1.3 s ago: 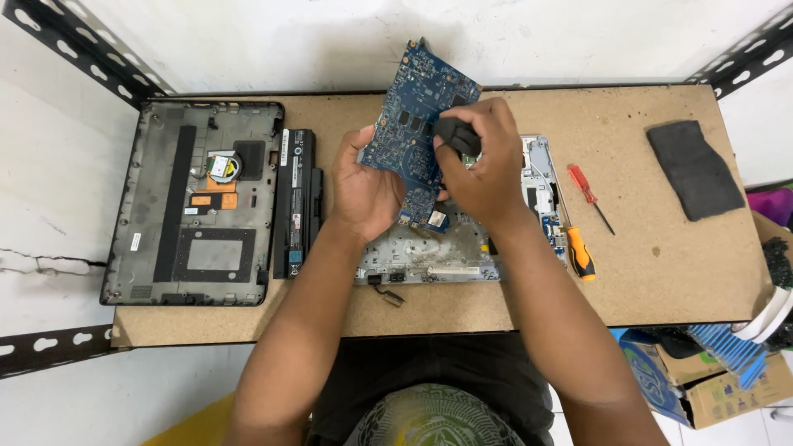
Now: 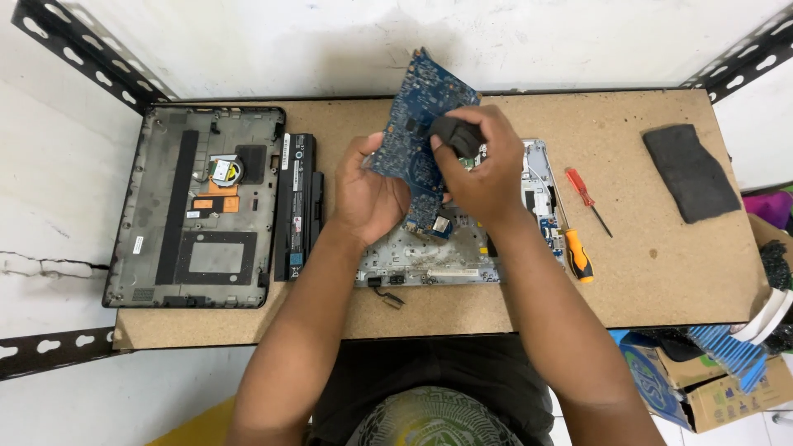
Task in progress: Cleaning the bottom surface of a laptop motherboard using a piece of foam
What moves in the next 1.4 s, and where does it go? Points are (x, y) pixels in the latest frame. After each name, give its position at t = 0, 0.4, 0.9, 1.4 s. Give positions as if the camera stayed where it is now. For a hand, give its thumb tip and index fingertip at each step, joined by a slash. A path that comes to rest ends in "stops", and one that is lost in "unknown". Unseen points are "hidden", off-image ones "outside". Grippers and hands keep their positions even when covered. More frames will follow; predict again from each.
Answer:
left hand: (378, 135)/(408, 130) (381, 134)/(418, 129) (388, 140)/(425, 137) (394, 139)/(424, 125)

